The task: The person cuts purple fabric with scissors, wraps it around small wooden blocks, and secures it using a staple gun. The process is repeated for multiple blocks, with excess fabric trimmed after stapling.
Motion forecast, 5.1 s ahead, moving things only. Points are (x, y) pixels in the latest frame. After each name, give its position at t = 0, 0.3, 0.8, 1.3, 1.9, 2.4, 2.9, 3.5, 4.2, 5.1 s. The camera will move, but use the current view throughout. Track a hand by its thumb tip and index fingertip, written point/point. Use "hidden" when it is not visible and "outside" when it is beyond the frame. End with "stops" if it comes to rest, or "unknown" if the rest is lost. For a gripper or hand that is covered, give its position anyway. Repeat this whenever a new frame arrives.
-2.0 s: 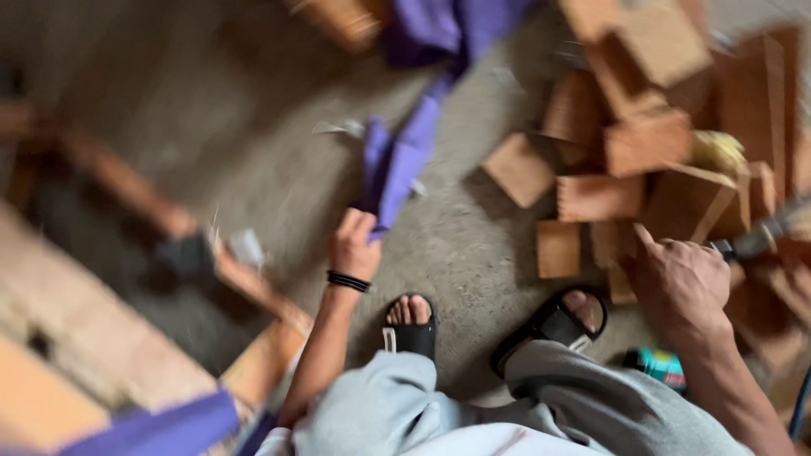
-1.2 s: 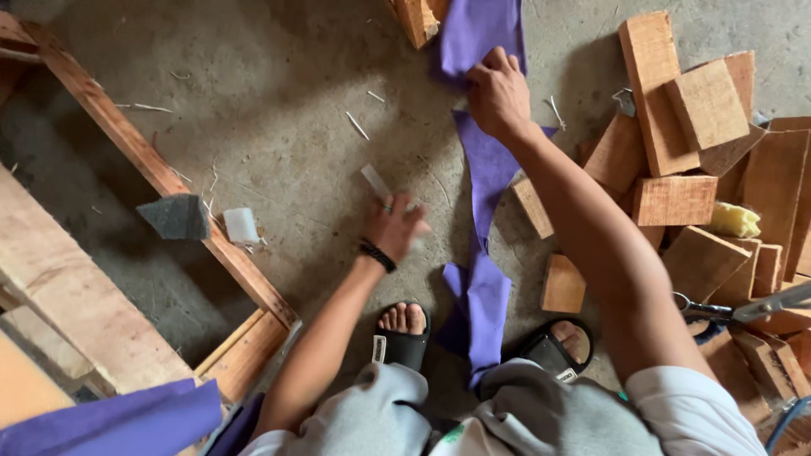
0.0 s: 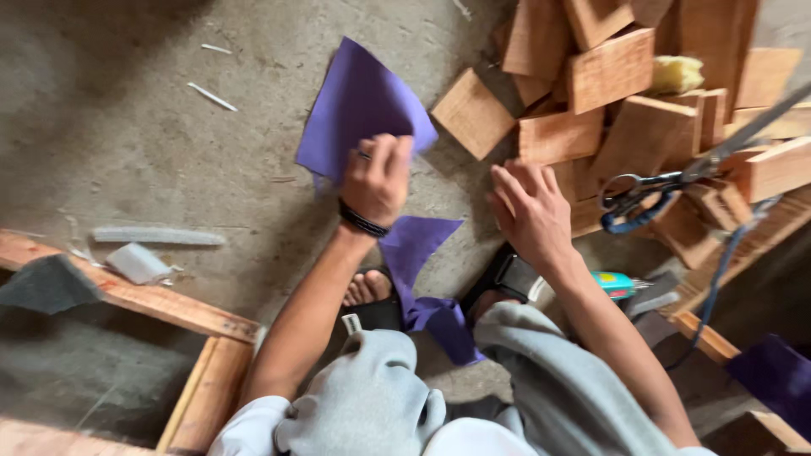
small purple fabric piece: (359, 111) (359, 123) (386, 181) (402, 146) (413, 155) (406, 161) (396, 155) (399, 153) (436, 140) (424, 178)
small wooden block: (473, 114) (473, 114) (434, 149) (412, 187) (417, 183) (417, 183) (417, 183) (417, 183) (417, 183) (432, 192)
teal staple gun: (611, 286) (611, 286) hidden hidden (627, 294) (612, 313) (508, 238) (451, 232) (478, 226) (467, 204)
left hand: (392, 151)/(396, 133) (390, 180)/(397, 157) (401, 236)/(400, 226) (407, 232)/(404, 234) (418, 206)/(402, 210) (414, 210)/(396, 220) (408, 206)/(390, 221) (393, 202)/(381, 196) (389, 137)/(391, 129) (416, 217)/(414, 187)
right hand: (490, 202)/(493, 174) (483, 194)/(494, 151) (454, 184)/(457, 139) (440, 210)/(410, 164) (602, 275)/(629, 260) (592, 323)/(625, 305) (510, 272)/(514, 268) (466, 266)/(465, 260) (486, 258)/(490, 258) (481, 235)/(482, 236)

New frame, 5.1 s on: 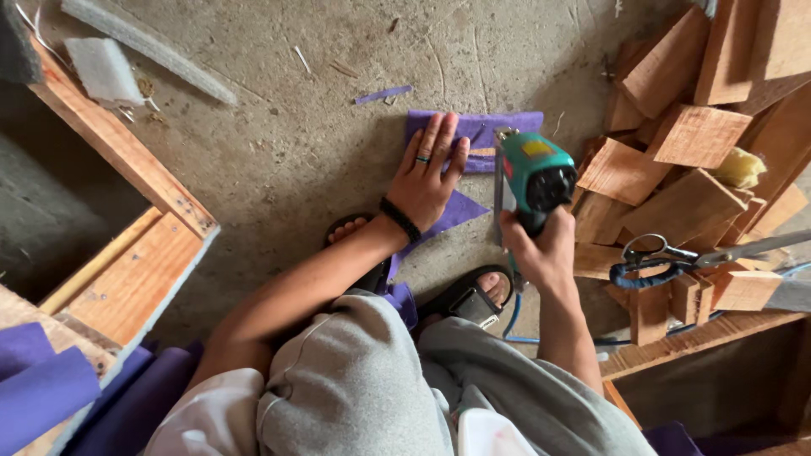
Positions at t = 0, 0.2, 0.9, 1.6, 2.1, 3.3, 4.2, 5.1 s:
small purple fabric piece: (476, 134) (473, 133) (485, 138) (505, 169) (560, 146) (536, 142) (492, 120) (474, 122)
small wooden block: (479, 152) (477, 150) (477, 151) (492, 166) (546, 149) hidden hidden hidden
teal staple gun: (535, 175) (527, 171) (549, 206) (586, 203) (586, 203) (586, 203) (550, 183) (545, 169)
left hand: (446, 171)/(462, 138) (438, 172)/(463, 138) (452, 185)/(438, 126) (500, 192)/(507, 127) (512, 137)/(531, 108) (545, 160)/(557, 111) (500, 133)/(516, 96) (432, 99)/(442, 51)
right hand: (511, 218)/(510, 220) (503, 209)/(509, 212) (518, 239)/(537, 211) (524, 191)/(496, 167) (571, 152)/(547, 141) (529, 162)/(543, 163) (526, 224)/(532, 198) (532, 213)/(536, 195)

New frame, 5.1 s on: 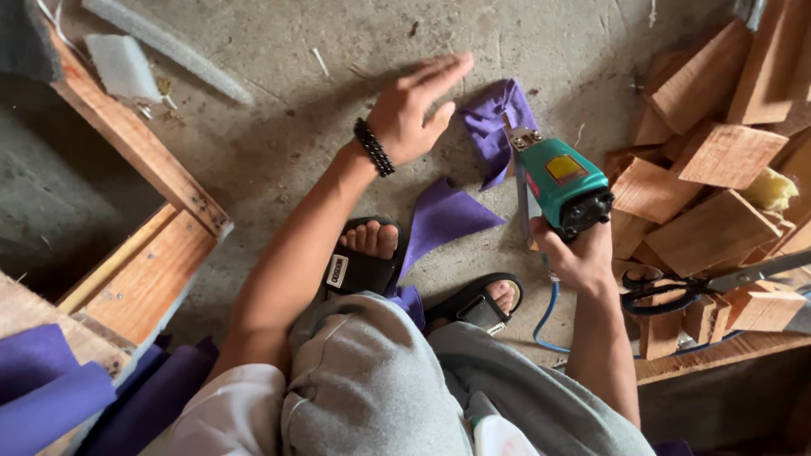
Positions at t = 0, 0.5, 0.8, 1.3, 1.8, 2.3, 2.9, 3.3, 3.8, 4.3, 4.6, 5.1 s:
small purple fabric piece: (497, 127) (497, 127) (497, 127) (497, 127) (540, 155) (566, 178) (555, 165) (568, 156) (563, 159) (547, 145) (525, 151) (517, 147)
small wooden block: hidden hidden hidden (505, 153) (522, 153) (550, 170) hidden hidden hidden hidden (520, 170) hidden
teal staple gun: (560, 185) (523, 173) (527, 175) (552, 201) (547, 227) (547, 227) (547, 227) (547, 227) (547, 227) (535, 217) (563, 219) (551, 210)
left hand: (448, 101)/(465, 52) (434, 80)/(417, 22) (430, 80)/(413, 20) (441, 115)/(459, 77) (523, 195)/(539, 123) (534, 168)/(557, 142) (526, 159)/(539, 141) (530, 167)/(554, 154) (569, 181)/(586, 129) (544, 151)/(563, 107) (524, 152)/(541, 108) (522, 162)/(536, 112)
right hand: (540, 227)/(545, 208) (520, 220)/(522, 215) (522, 220)/(523, 213) (538, 238)/(546, 214) (544, 236)/(570, 203) (576, 169)/(567, 148) (575, 159)/(556, 139) (573, 153)/(557, 146) (556, 165)/(578, 159) (498, 247)/(548, 227) (538, 251)/(568, 221) (526, 231)/(532, 226)

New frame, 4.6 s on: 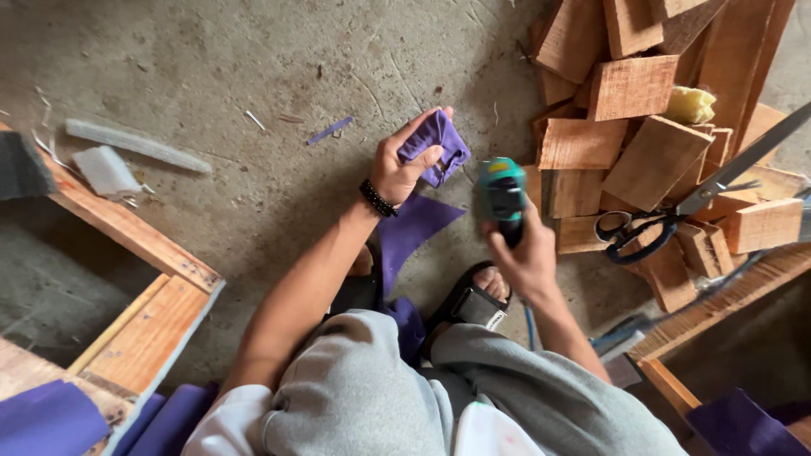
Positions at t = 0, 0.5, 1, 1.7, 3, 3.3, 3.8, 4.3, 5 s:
small purple fabric piece: (435, 146) (425, 144) (430, 146) (435, 147) (431, 146) (423, 144) (410, 143) (405, 142) (390, 144)
teal staple gun: (502, 194) (482, 189) (487, 199) (493, 198) (481, 184) (480, 179) (469, 163) stops
left hand: (438, 147)/(439, 106) (436, 156)/(438, 111) (441, 157)/(443, 115) (446, 156)/(451, 118) (407, 144)/(412, 133) (416, 169)/(406, 137) (419, 173)/(378, 123) stops
right hand: (492, 230)/(510, 194) (469, 215)/(475, 209) (477, 228)/(480, 217) (478, 227)/(479, 213) (474, 215)/(480, 212) (475, 211)/(476, 204) (463, 198)/(468, 189) (463, 196)/(465, 190) (460, 193)/(463, 183)

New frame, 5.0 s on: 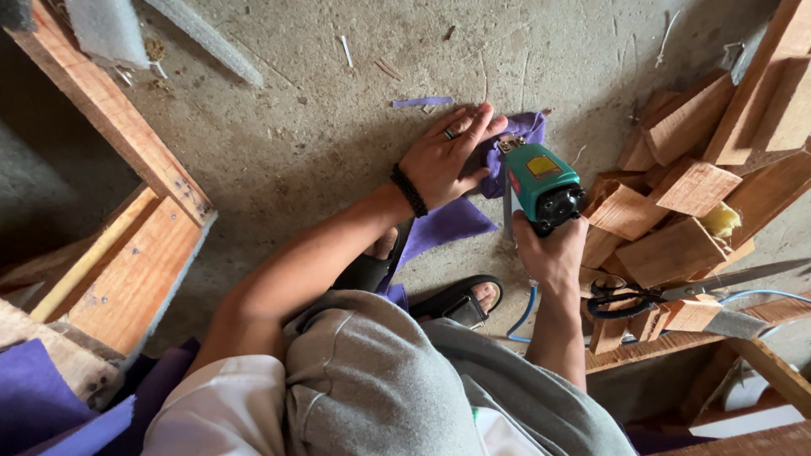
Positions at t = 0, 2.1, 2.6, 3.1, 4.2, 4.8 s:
small purple fabric piece: (512, 144) hidden outside stops
long purple fabric piece: (444, 228) (397, 219) (406, 213) (455, 225) (503, 95) (494, 95)
teal staple gun: (542, 185) (514, 294) stops
large black-handled scissors: (665, 295) (665, 295) (665, 295) (665, 295) (654, 309) (643, 308)
right hand: (521, 217)/(525, 206) (421, 272)/(459, 242) (476, 213)/(489, 203) (536, 218)/(550, 203) (615, 305)/(633, 313) (594, 301)/(606, 308)

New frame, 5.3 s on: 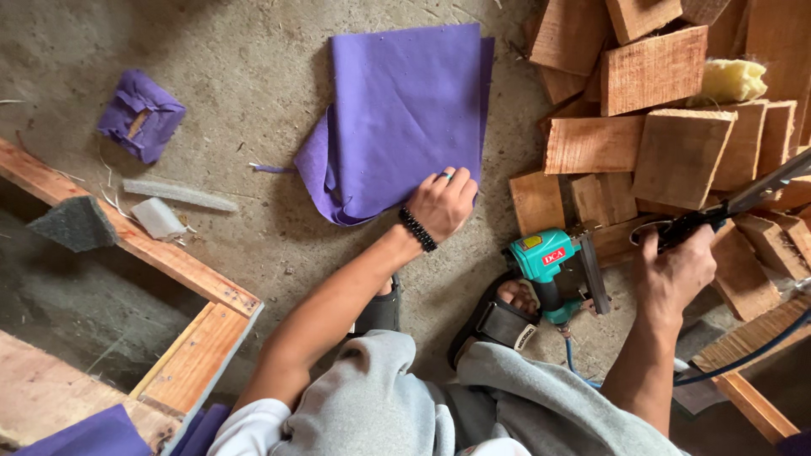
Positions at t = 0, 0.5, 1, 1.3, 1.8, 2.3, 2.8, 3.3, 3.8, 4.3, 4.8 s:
long purple fabric piece: (400, 120) (410, 125) (413, 125) (415, 127) (414, 129) (408, 139) (418, 148) (418, 153) (420, 154) (428, 152) (428, 157)
large black-handled scissors: (729, 209) (731, 207) (731, 206) (733, 222) (468, 309) (511, 315) (584, 274) (547, 253) (557, 241) (543, 242) (511, 234)
left hand: (468, 189)/(463, 193) (470, 215)/(469, 205) (473, 218)/(475, 206) (462, 155)/(461, 122) (367, 160)/(347, 133) (412, 233)/(410, 225) (464, 257)/(467, 241) (462, 231)/(469, 236) (464, 227)/(470, 236) (472, 228)/(479, 230) (472, 229)/(482, 234)
right hand: (657, 229)/(678, 231) (666, 229)/(682, 233) (670, 226)/(680, 231) (676, 235)/(683, 235) (496, 357)/(497, 359) (533, 360)/(551, 345) (613, 312)/(635, 283) (590, 281)/(591, 247) (602, 254)/(617, 246) (594, 263)/(620, 247) (561, 251)/(577, 232)

